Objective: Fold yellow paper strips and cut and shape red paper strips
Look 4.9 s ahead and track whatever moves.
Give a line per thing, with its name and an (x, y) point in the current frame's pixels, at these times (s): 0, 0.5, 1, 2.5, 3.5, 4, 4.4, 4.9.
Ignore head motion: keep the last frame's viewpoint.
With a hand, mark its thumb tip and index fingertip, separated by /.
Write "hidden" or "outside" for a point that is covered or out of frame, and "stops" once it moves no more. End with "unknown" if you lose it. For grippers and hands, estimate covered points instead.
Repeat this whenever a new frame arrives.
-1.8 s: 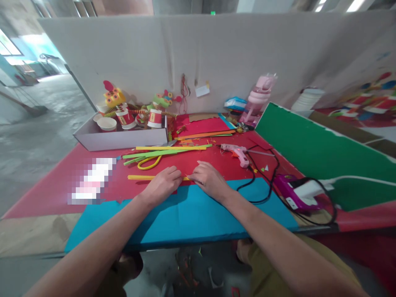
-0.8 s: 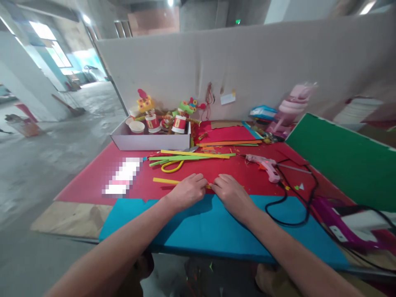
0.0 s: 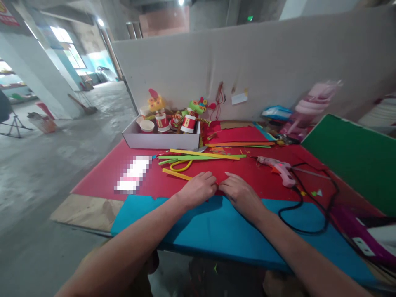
long folded yellow paper strip: (194, 181) (201, 182) (199, 183) (195, 183) (200, 183) (202, 184) (195, 177) (227, 199)
left hand: (214, 189)/(210, 189) (215, 187)/(215, 188) (215, 190)/(217, 187) (216, 192)/(218, 188) (214, 189)/(220, 187) (205, 187)/(214, 187) (200, 179)/(200, 182) (240, 195)/(233, 192)
right hand: (222, 186)/(216, 191) (230, 186)/(224, 188) (233, 188)/(226, 191) (225, 200)/(218, 189) (252, 199)/(243, 192) (253, 199)/(245, 195) (267, 182)/(251, 172) (235, 184)/(230, 191)

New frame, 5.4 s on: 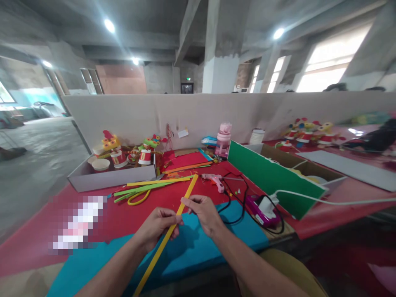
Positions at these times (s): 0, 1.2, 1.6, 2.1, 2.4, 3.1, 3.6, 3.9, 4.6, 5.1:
long folded yellow paper strip: (178, 215) (185, 228) (177, 218) (176, 215) (169, 213) (147, 200) (156, 206) (177, 216) (173, 225) (173, 223)
left hand: (184, 217)/(184, 224) (175, 209)/(181, 203) (171, 199)/(173, 203) (175, 204)/(175, 213) (167, 197)/(168, 200) (139, 184)/(139, 187) (151, 190)/(153, 193) (176, 204)/(179, 214) (152, 190)/(150, 197) (134, 181)/(140, 186)
right hand: (182, 198)/(185, 207) (176, 209)/(178, 219) (166, 221)/(170, 221) (170, 211)/(171, 224) (168, 214)/(171, 229) (166, 221)/(171, 236) (175, 202)/(169, 217) (170, 212)/(169, 227) (166, 223)/(172, 239) (168, 223)/(173, 238)

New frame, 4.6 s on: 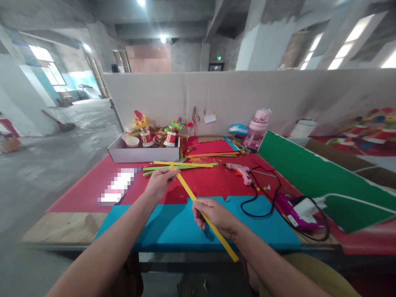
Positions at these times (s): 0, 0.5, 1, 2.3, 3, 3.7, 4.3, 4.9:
long folded yellow paper strip: (198, 205) (199, 202) (204, 216) (205, 196) (206, 202) (209, 194) stops
left hand: (179, 169)/(176, 175) (163, 158)/(167, 164) (206, 192)/(204, 201) (192, 158)/(187, 163) (193, 158)/(190, 165) (193, 159)/(196, 163) (193, 161)/(193, 166) (189, 156)/(192, 163)
right hand: (192, 201)/(196, 216) (194, 201)/(197, 215) (210, 181)/(203, 183) (188, 161)/(188, 168) (192, 163)/(193, 171) stops

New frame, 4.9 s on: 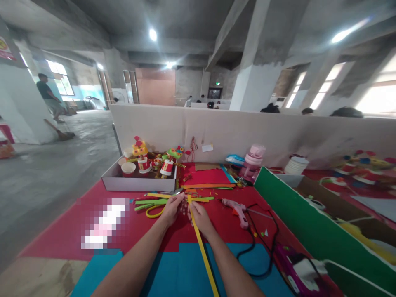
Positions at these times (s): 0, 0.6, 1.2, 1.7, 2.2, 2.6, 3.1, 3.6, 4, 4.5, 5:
long folded yellow paper strip: (200, 242) (199, 249) (202, 248) (195, 251) (196, 247) (198, 240) (196, 250) (196, 230) (190, 217) (176, 190) (188, 199)
left hand: (184, 195)/(187, 201) (185, 196)/(186, 203) (189, 201)/(188, 205) (187, 201)/(183, 204) (188, 201)/(186, 205) (189, 202)/(187, 207) (193, 207)/(190, 212) (183, 195)/(180, 202) (180, 193)/(179, 198) (174, 190)/(174, 193) (189, 199)/(186, 205)
right hand: (189, 204)/(189, 212) (190, 201)/(188, 209) (189, 202)/(186, 210) (184, 208)/(186, 213) (185, 206)/(184, 212) (188, 203)/(184, 211) (192, 201)/(186, 202) (185, 206)/(184, 214) (184, 209)/(183, 214) (201, 199)/(200, 201) (195, 199)/(193, 210)

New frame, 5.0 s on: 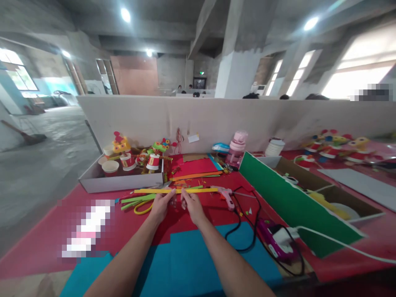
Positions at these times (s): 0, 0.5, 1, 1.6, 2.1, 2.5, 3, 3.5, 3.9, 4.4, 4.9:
long folded yellow paper strip: (176, 191) (166, 194) (165, 191) (161, 190) (170, 195) (167, 193) (159, 188) (174, 196) (182, 192) (191, 191) (189, 189)
left hand: (176, 190)/(174, 197) (174, 188)/(171, 199) (170, 187)/(167, 198) (164, 184)/(162, 196) (177, 191)/(174, 201) (173, 188)/(169, 199) (163, 184)/(161, 194) (176, 190)/(174, 203) (166, 185)/(164, 198) (158, 181)/(156, 194) (166, 187)/(165, 195)
right hand: (182, 189)/(182, 201) (188, 186)/(185, 194) (194, 183)/(191, 191) (201, 181)/(201, 188) (178, 192)/(179, 199) (188, 185)/(190, 195) (205, 181)/(202, 192) (178, 192)/(181, 202) (185, 188)/(187, 200) (189, 186)/(191, 198) (191, 185)/(189, 197)

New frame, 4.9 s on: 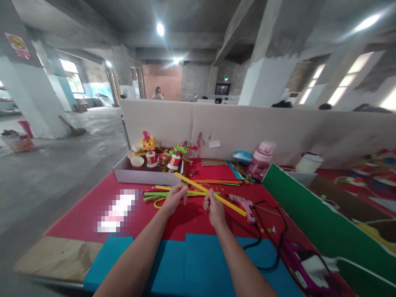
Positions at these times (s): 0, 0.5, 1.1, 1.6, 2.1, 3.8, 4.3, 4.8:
long folded yellow paper strip: (209, 192) (203, 194) (211, 193) (205, 195) (204, 193) (188, 181) (203, 193) (206, 197)
left hand: (187, 186)/(185, 194) (193, 189)/(189, 205) (172, 177)/(173, 189) (188, 186)/(185, 201) (196, 191)/(194, 203) (177, 180)/(175, 189) (191, 188)/(188, 201) (191, 188)/(187, 202)
right hand: (212, 189)/(208, 200) (203, 192)/(202, 202) (215, 189)/(211, 200) (206, 191)/(204, 201) (205, 189)/(204, 202) (238, 187)/(232, 197) (206, 190)/(204, 200) (203, 192)/(203, 201)

